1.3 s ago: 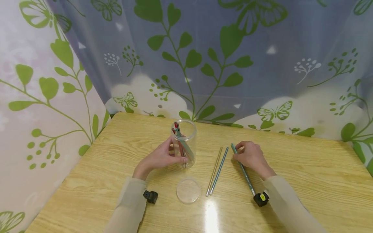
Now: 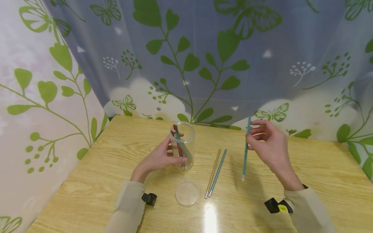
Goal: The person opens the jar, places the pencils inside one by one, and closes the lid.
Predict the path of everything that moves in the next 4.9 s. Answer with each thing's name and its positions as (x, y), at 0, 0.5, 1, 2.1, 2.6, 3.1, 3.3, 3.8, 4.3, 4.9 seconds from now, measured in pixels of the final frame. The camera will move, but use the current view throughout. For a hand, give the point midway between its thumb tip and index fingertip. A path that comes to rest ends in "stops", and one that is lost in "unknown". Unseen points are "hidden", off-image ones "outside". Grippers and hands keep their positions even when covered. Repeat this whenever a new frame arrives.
teal pencil: (247, 149) (244, 131) (242, 119) (229, 106) (218, 105) (204, 113) (199, 117) (192, 129) (190, 135) (189, 139)
right hand: (245, 129) (247, 115) (246, 105) (239, 95) (227, 95) (212, 102) (207, 106) (195, 115) (188, 121) (188, 123)

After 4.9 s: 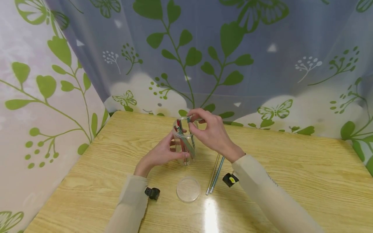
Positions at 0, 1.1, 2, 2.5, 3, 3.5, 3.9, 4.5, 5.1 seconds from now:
blue-teal striped pencil: (219, 170) (219, 170) (219, 170) (219, 170) (219, 170) (219, 170) (220, 170) (233, 179) (243, 175)
right hand: (189, 120) (192, 129) (203, 126) (216, 131) (221, 140) (222, 151) (221, 158) (226, 157) (233, 158)

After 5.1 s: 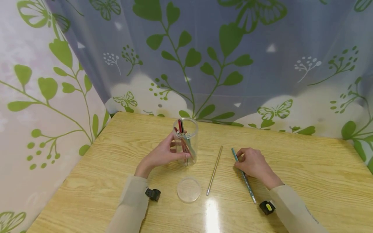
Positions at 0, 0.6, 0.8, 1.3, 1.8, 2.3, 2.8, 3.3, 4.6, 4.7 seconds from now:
blue-teal striped pencil: (244, 175) (248, 173) (247, 171) (249, 160) (254, 154) (258, 151) (262, 147) (263, 136) (254, 111) (253, 110)
right hand: (233, 159) (237, 155) (238, 151) (245, 141) (253, 135) (258, 132) (265, 128) (268, 121) (262, 102) (262, 101)

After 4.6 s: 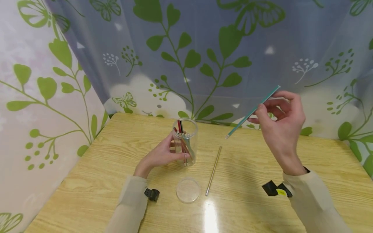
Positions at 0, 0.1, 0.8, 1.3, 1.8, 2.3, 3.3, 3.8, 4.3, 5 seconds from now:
blue-teal striped pencil: (254, 111) (253, 110) (237, 102) (219, 104) (207, 111) (199, 116) (191, 137) (190, 140) stops
right hand: (261, 103) (261, 101) (246, 95) (230, 97) (216, 101) (205, 105) (195, 125) (197, 128) (207, 127) (215, 141)

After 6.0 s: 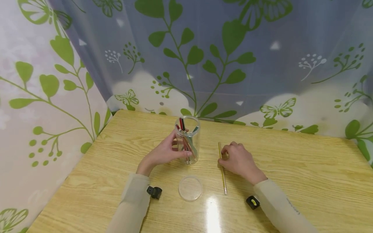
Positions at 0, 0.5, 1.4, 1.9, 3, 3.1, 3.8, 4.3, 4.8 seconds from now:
yellow pencil: (223, 168) (229, 168) (239, 164) (245, 148) (255, 115) (254, 112) (248, 100) (242, 98) (231, 102)
right hand: (219, 156) (221, 157) (233, 147) (244, 138) (258, 112) (258, 110) (255, 95) (256, 87) (249, 89)

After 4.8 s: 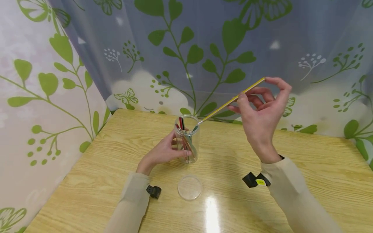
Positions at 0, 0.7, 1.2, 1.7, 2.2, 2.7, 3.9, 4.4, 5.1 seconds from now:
yellow pencil: (231, 101) (226, 101) (220, 103) (205, 114) (197, 122) (190, 135) hidden hidden hidden
right hand: (249, 89) (242, 91) (233, 92) (217, 103) (206, 110) (199, 121) (210, 132) (212, 151) (202, 181)

